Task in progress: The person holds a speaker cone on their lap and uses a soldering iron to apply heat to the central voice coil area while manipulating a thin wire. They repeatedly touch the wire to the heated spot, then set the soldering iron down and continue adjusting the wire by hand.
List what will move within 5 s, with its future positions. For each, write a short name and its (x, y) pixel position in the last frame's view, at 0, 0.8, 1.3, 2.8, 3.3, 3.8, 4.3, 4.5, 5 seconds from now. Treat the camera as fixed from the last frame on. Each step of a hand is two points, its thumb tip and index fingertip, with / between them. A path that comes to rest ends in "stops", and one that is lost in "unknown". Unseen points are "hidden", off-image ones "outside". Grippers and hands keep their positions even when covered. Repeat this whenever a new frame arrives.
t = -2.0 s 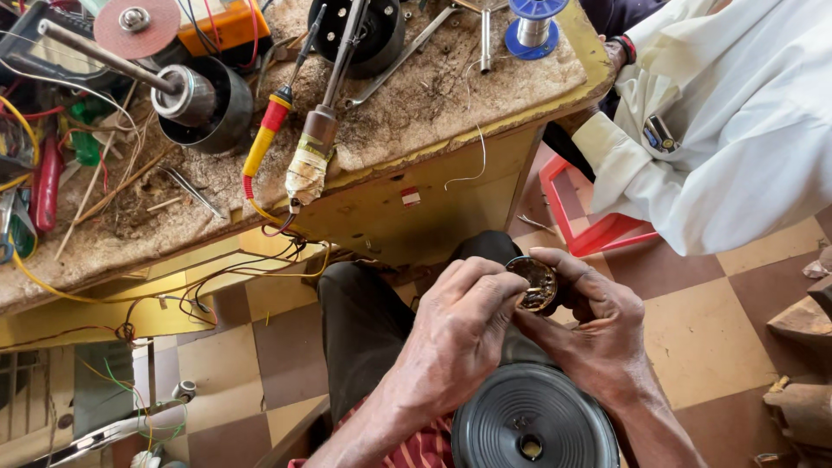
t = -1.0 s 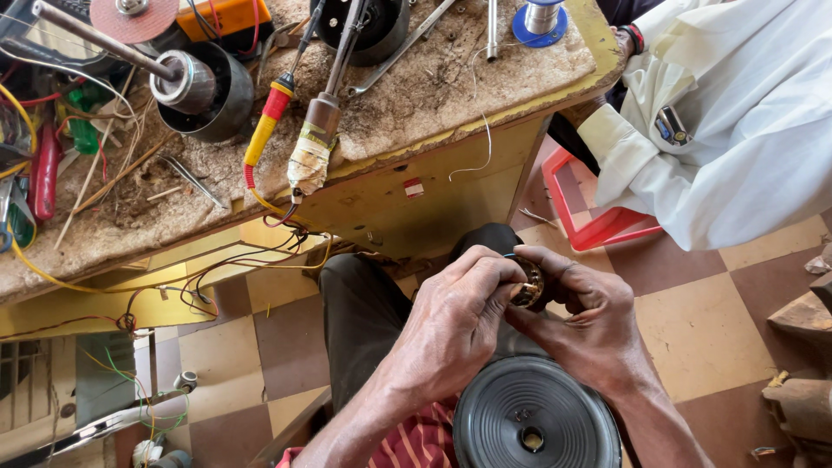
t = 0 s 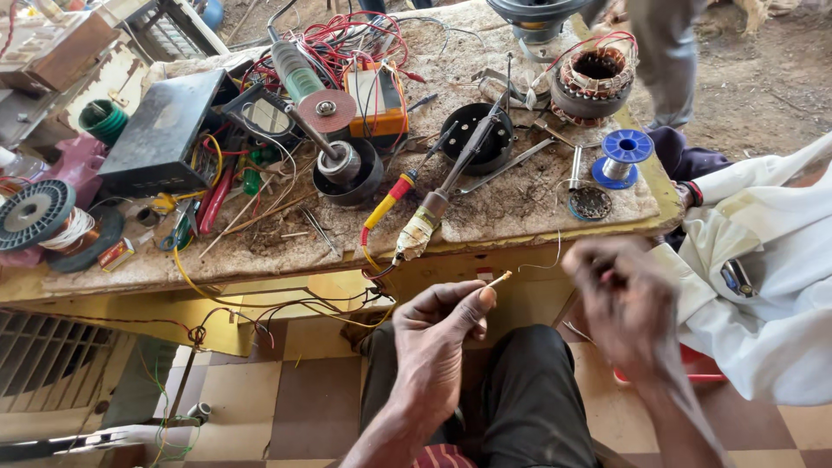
thin wooden matchstick: (498, 279) (603, 376) hidden outside stops
large wooden-handled soldering iron: (450, 179) (448, 183) (441, 183) outside stops
left hand: (484, 296)/(483, 285) (453, 242)/(431, 219) (443, 209)/(424, 214) outside/(412, 465) outside/(416, 467) stops
right hand: (569, 262)/(578, 251) (607, 395)/(604, 378) (597, 452)/(595, 436) outside stops

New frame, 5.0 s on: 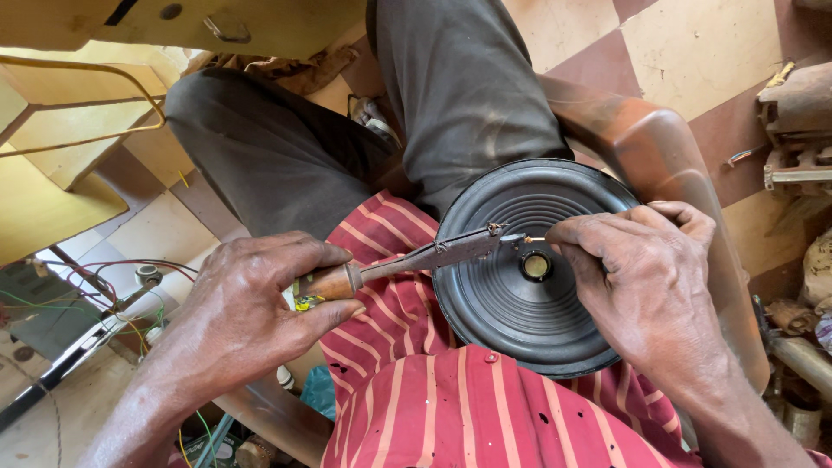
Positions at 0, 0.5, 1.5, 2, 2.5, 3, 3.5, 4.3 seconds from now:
left hand: (345, 309)/(341, 267) (342, 310)/(338, 269) (343, 309)/(335, 271) (346, 311)/(339, 272) (342, 311)/(340, 267) (344, 309)/(339, 271) (340, 312)/(333, 268) (348, 322)/(339, 288)
right hand: (566, 251)/(558, 240) (574, 247)/(549, 225) (568, 231)/(539, 203) (568, 231)/(542, 204) (563, 233)/(542, 206) (567, 233)/(548, 205) (559, 231)/(543, 207) (551, 251)/(556, 227)

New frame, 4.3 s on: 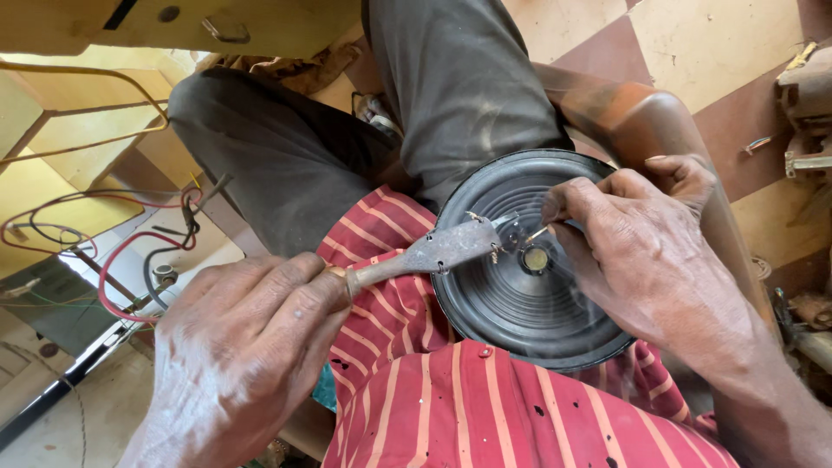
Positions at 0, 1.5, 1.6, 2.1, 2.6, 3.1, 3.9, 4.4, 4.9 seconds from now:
large wooden-handled soldering iron: (387, 269) (389, 270) (392, 274) (399, 272) (399, 272) (397, 287) (398, 283) (387, 284) (393, 275)
left hand: (346, 315)/(335, 281) (341, 316)/(337, 277) (342, 320)/(338, 281) (354, 313)/(351, 277) (354, 318)/(348, 286) (349, 341)/(336, 297) (351, 333)/(339, 288) (339, 336)/(321, 295) (350, 314)/(346, 286)
right hand: (552, 242)/(557, 218) (547, 224)/(551, 209) (546, 223)/(550, 208) (548, 224)/(553, 205) (566, 222)/(574, 212) (557, 226)/(563, 213) (559, 230)/(565, 217) (573, 231)/(578, 213) (557, 244)/(562, 226)

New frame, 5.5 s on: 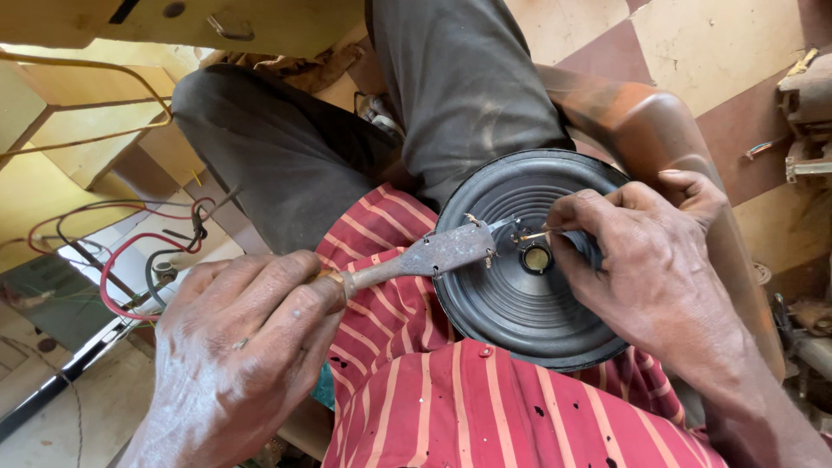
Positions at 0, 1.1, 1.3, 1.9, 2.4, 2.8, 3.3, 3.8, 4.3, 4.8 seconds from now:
large wooden-handled soldering iron: (386, 270) (390, 275) (383, 278) (401, 273) (411, 269) stops
left hand: (340, 312)/(337, 283) (344, 317)/(341, 284) (335, 320)/(330, 285) (356, 315)/(356, 279) (362, 309)/(373, 274) (356, 311)/(372, 272) (349, 323)/(365, 276) stops

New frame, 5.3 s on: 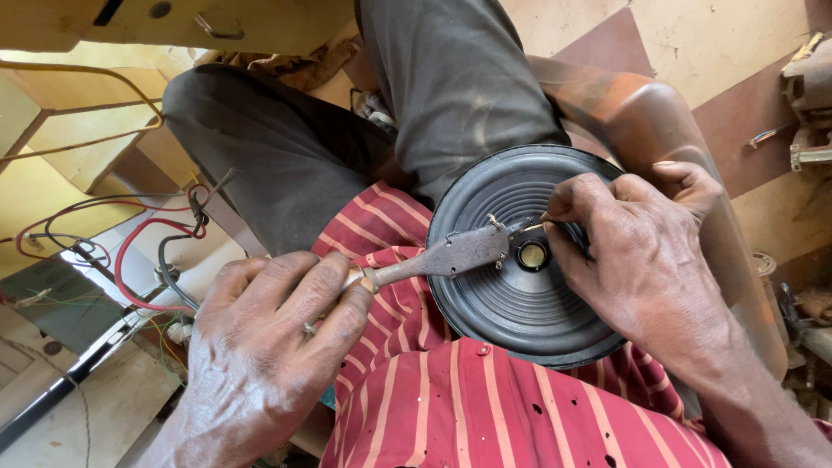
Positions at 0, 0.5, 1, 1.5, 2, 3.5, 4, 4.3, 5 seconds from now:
thin wooden matchstick: (534, 226) (536, 226) (536, 226) (536, 227) (536, 234) (565, 206) stops
left hand: (345, 326)/(363, 276) (348, 327)/(363, 277) (348, 331)/(362, 280) (349, 330)/(362, 278) (335, 317)/(343, 280) (355, 319)/(366, 285) stops
right hand: (549, 230)/(557, 214) (550, 228)/(558, 212) (549, 228)/(558, 213) (550, 229)/(559, 214) (555, 240)/(566, 215) (593, 217)/(608, 179) stops

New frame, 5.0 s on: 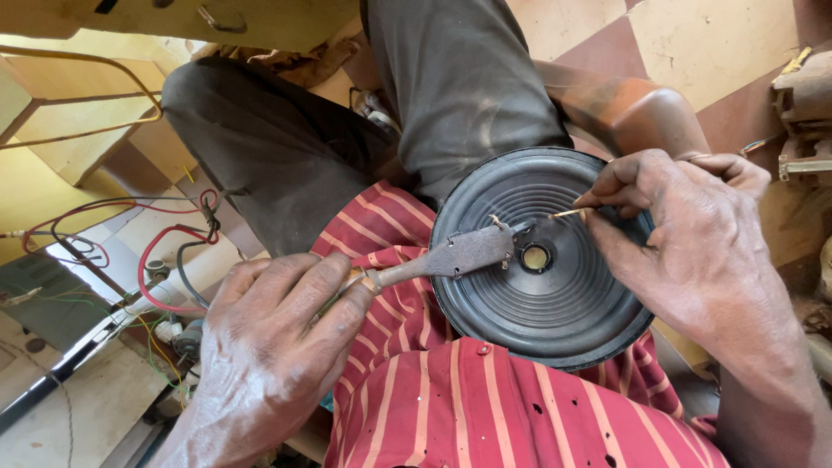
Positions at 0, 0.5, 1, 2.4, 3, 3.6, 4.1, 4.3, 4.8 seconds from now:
thin wooden matchstick: (567, 213) (564, 214) (564, 217) (549, 220) stops
left hand: (346, 320)/(364, 281) (346, 324)/(366, 283) (353, 330)/(364, 286) (355, 338)/(368, 287) stops
right hand: (590, 219)/(607, 187) (591, 222)/(608, 190) (589, 227)/(604, 200) (563, 232)/(578, 210) (561, 236)/(578, 216) stops

